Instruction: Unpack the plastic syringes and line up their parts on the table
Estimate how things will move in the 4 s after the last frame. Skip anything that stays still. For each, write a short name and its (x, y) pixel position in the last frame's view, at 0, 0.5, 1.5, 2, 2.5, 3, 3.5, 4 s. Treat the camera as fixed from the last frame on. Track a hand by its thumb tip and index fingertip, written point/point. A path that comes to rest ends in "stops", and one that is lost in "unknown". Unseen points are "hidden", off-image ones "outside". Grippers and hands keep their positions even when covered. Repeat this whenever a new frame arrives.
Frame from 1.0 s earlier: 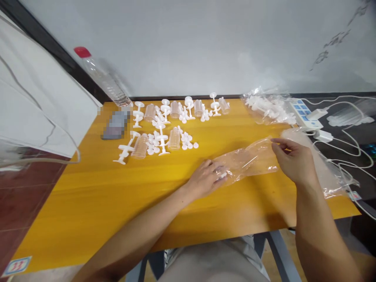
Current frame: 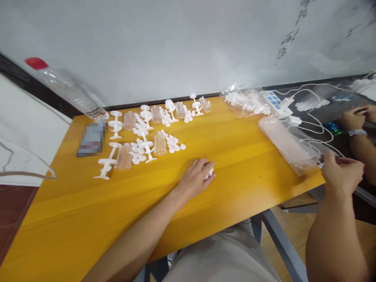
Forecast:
clear plastic bag: (280, 151) (315, 150) hidden hidden hidden hidden hidden hidden
clear plastic bag: hidden hidden hidden hidden (238, 118) (213, 162) hidden hidden
small white nozzle: hidden hidden (199, 174) (199, 174) (199, 174) (199, 142) hidden hidden
small white nozzle: hidden hidden (210, 175) (210, 175) (210, 175) (215, 168) hidden hidden
left hand: (213, 174)/(216, 165) (203, 178)/(205, 161) (212, 99)/(214, 97) (214, 104)/(215, 100) (198, 176)/(202, 162) (199, 142)/(202, 142) (212, 113)/(212, 111) (204, 165)/(208, 161)

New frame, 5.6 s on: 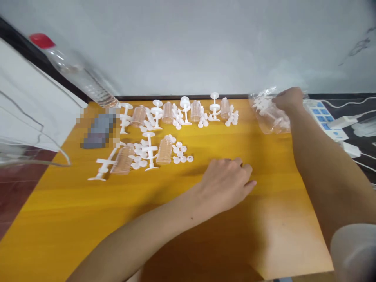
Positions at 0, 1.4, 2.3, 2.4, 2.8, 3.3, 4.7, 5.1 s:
clear plastic bag: hidden hidden (236, 242) (240, 249) (216, 219) (249, 199) (271, 209) (271, 209)
white syringe plunger: hidden hidden (226, 224) (228, 227) (230, 258) hidden (151, 267) (160, 239)
clear syringe barrel: hidden hidden hidden hidden (257, 229) (223, 224) (186, 249) (187, 236)
left hand: (254, 183)/(242, 180) (179, 217)/(173, 211) (228, 235)/(233, 216) (232, 242)/(235, 223) (207, 267)/(195, 215) unknown

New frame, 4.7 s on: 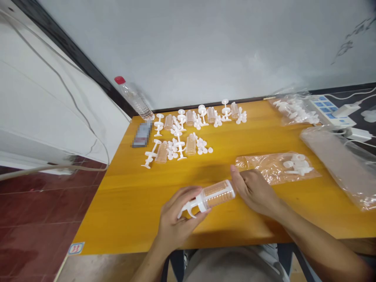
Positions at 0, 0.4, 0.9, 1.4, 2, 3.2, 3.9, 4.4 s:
white syringe plunger: (197, 204) (199, 194) (195, 196) (189, 194) (186, 182) (206, 175) (200, 141) (211, 134)
clear syringe barrel: (219, 193) (218, 188) (211, 188) (204, 185) (205, 175) (226, 145) (219, 134) (225, 137)
small white nozzle: hidden hidden (232, 179) (223, 173) (219, 162) (218, 138) hidden hidden
left hand: (206, 213)/(197, 191) (207, 204)/(203, 186) (199, 190)/(202, 191) (193, 185)/(198, 188) (194, 182)/(192, 178) (217, 182)/(204, 168) (206, 147)/(200, 139) (218, 142)/(213, 136)
right hand: (230, 171)/(246, 192) (231, 172)/(243, 184) (223, 180)/(232, 180) (226, 176)/(231, 181) (220, 160)/(232, 172) (229, 144)/(227, 153) (217, 135)/(224, 136) (221, 136)/(233, 144)

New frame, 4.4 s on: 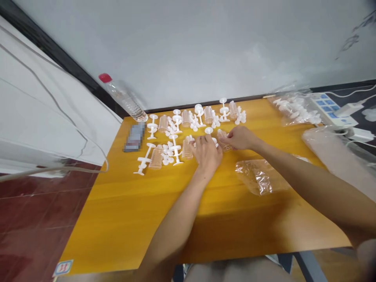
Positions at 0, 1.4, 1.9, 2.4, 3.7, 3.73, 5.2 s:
clear plastic bag: (266, 175) (266, 175) (268, 179) (253, 176) (265, 173) (265, 172) hidden
left hand: (216, 145)/(211, 139) (217, 164)/(214, 145) (252, 191)/(254, 191) (234, 192)/(232, 177) (232, 191)/(240, 176) (232, 192)/(241, 177) (237, 188)/(241, 178)
right hand: (220, 138)/(233, 147) (228, 133)/(233, 134) (290, 176)/(287, 166) (285, 169)/(284, 161) (303, 165)/(302, 153) (304, 165)/(303, 153) unknown

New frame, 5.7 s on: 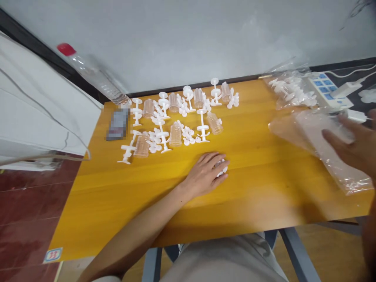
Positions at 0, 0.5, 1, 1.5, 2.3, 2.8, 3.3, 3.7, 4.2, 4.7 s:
small white nozzle: hidden hidden (203, 164) (200, 174) (222, 125) (223, 128) hidden hidden hidden hidden
small white nozzle: hidden (227, 162) (223, 162) (221, 151) (227, 137) (230, 129) (226, 131) stops
small white nozzle: hidden hidden hidden (203, 164) (203, 164) (203, 164) (223, 126) hidden hidden hidden
left hand: (226, 175)/(231, 164) (215, 177)/(219, 158) (199, 176)/(207, 169) (198, 176)/(203, 169) (227, 127)/(223, 126) (202, 165)/(207, 158) (222, 126)/(226, 124) (226, 118)/(230, 122) (215, 145)/(215, 143) (211, 163)/(210, 163)

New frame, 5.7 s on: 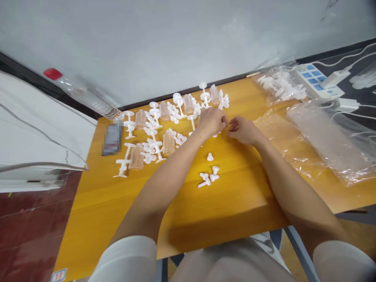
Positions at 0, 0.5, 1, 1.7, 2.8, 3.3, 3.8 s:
small white nozzle: (210, 157) (210, 157) (219, 139) hidden hidden hidden hidden
small white nozzle: (216, 169) (216, 169) (226, 148) hidden hidden hidden hidden
left hand: (224, 124)/(225, 124) (213, 151)/(209, 155) (219, 142)/(222, 140) (202, 183)/(200, 175) (212, 116)/(216, 119) (199, 180)/(205, 171) (229, 127)/(233, 128)
right hand: (231, 135)/(229, 126) (223, 145)/(223, 145) (228, 149)/(228, 154) (230, 131)/(227, 132) (225, 116)/(226, 117) (230, 130)/(227, 124) (236, 142)/(235, 135)

